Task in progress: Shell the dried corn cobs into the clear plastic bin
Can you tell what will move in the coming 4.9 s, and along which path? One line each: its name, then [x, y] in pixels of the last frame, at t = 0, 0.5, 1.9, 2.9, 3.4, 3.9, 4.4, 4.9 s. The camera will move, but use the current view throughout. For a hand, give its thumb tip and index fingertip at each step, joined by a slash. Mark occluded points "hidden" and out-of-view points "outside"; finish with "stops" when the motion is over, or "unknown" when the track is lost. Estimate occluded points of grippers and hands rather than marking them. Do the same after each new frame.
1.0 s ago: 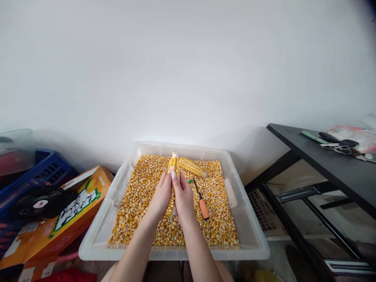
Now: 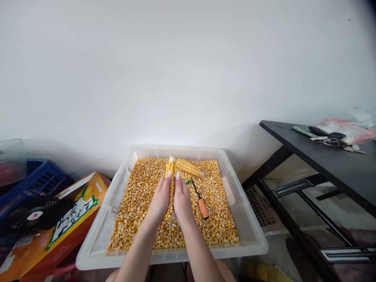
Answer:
partly shelled dried corn cob: [172, 186] [174, 188] [177, 195] [191, 195] [191, 207] [190, 204] [189, 199] [192, 198]
right hand: [177, 175]/[168, 173] [180, 174]/[173, 170] [189, 171]/[179, 171] [212, 167]/[198, 178] [214, 170]/[202, 185] [214, 166]/[204, 181] [206, 164]/[194, 178] [219, 167]/[201, 179]

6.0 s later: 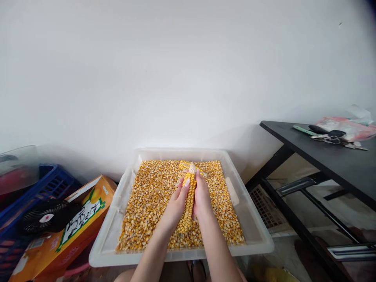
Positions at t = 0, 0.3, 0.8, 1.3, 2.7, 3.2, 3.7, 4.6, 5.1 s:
partly shelled dried corn cob: [189, 198] [185, 196] [185, 195] [181, 191] [171, 184] [162, 178] [164, 189] [161, 188] [158, 187]
left hand: [189, 182]/[192, 179] [184, 178]/[191, 179] [183, 178]/[185, 175] [178, 177]/[182, 173] [168, 174]/[173, 172] unknown
right hand: [198, 169]/[186, 171] [191, 171]/[182, 173] [189, 173]/[181, 171] [184, 174]/[177, 173] [174, 177]/[167, 176] [167, 181]/[161, 180] [171, 180]/[161, 178] [169, 180]/[158, 180] [169, 181]/[158, 184]

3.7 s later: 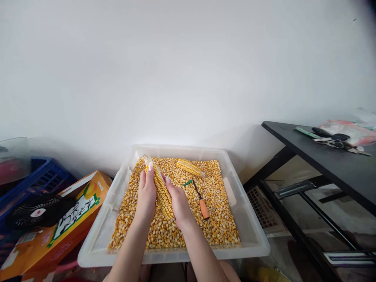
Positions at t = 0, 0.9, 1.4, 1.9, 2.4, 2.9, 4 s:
partly shelled dried corn cob: [160, 188] [156, 188] [153, 186] [151, 185] [147, 185] [144, 186] [141, 185]
left hand: [153, 167]/[156, 171] [144, 165]/[153, 172] [139, 166]/[148, 171] [136, 167]/[147, 170] [131, 168]/[143, 173] [124, 168]/[139, 173] unknown
right hand: [167, 179]/[156, 176] [165, 180]/[153, 179] [165, 180]/[153, 182] [162, 182]/[153, 186] [163, 181]/[153, 185] [160, 185]/[151, 184] [166, 181]/[155, 185]

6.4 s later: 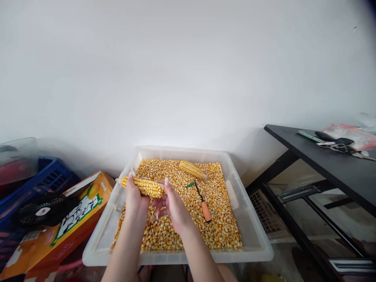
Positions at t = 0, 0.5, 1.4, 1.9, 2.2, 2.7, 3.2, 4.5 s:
partly shelled dried corn cob: [143, 187] [145, 186] [144, 185] [143, 185] [142, 185] [150, 179] [149, 177] [153, 180]
left hand: [132, 175]/[140, 176] [135, 173]/[142, 174] [132, 172]/[140, 175] [131, 175]/[139, 175] [130, 175]/[138, 175] [143, 170]/[147, 167] [140, 169]/[148, 167] [147, 172]/[153, 167]
right hand: [165, 182]/[154, 185] [167, 179]/[159, 184] [169, 181]/[162, 186] [166, 183]/[159, 184] [165, 184]/[156, 183] [170, 180]/[165, 185] [166, 182]/[164, 180] [171, 182]/[162, 183]

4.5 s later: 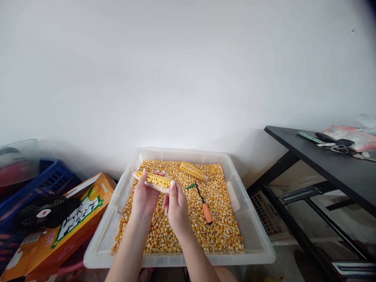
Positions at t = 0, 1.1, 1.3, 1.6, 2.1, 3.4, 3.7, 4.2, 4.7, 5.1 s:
partly shelled dried corn cob: [154, 182] [152, 179] [152, 179] [150, 179] [153, 179] [153, 180] [156, 182] [154, 183] [160, 177] [170, 179]
left hand: [148, 173]/[154, 169] [145, 169]/[152, 170] [145, 169]/[153, 170] [144, 168]/[152, 169] [146, 169]/[155, 171] [152, 170]/[156, 173] [156, 172]/[160, 175] [155, 173]/[160, 175] [161, 178]/[167, 177] [166, 177]/[179, 182]
right hand: [172, 184]/[163, 184] [180, 179]/[170, 182] [178, 179]/[170, 183] [171, 181]/[168, 183] [179, 178]/[172, 189] [179, 178]/[171, 189] [180, 178]/[170, 191] [177, 179]/[166, 190] [174, 189]/[169, 190] [180, 192]/[174, 188]

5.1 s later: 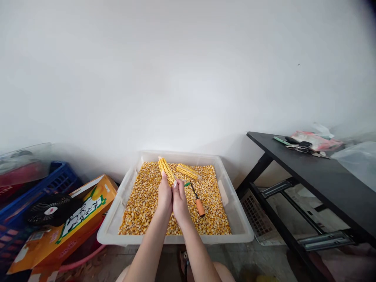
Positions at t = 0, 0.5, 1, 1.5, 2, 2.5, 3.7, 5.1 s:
partly shelled dried corn cob: [168, 174] [182, 171] [186, 167] [188, 165] [185, 167] [183, 169] [165, 173] [171, 175]
left hand: [165, 172]/[176, 177] [187, 169]/[191, 176] [188, 168]/[191, 172] [190, 167]/[191, 169] [186, 169]/[188, 170] [183, 171]/[183, 172] [171, 170]/[173, 175] [177, 172]/[177, 178]
right hand: [176, 183]/[171, 181] [193, 178]/[189, 181] [193, 172]/[189, 173] [191, 172]/[185, 168] [189, 174]/[182, 170] [184, 172]/[180, 168] [170, 177]/[165, 173] [175, 177]/[170, 176]

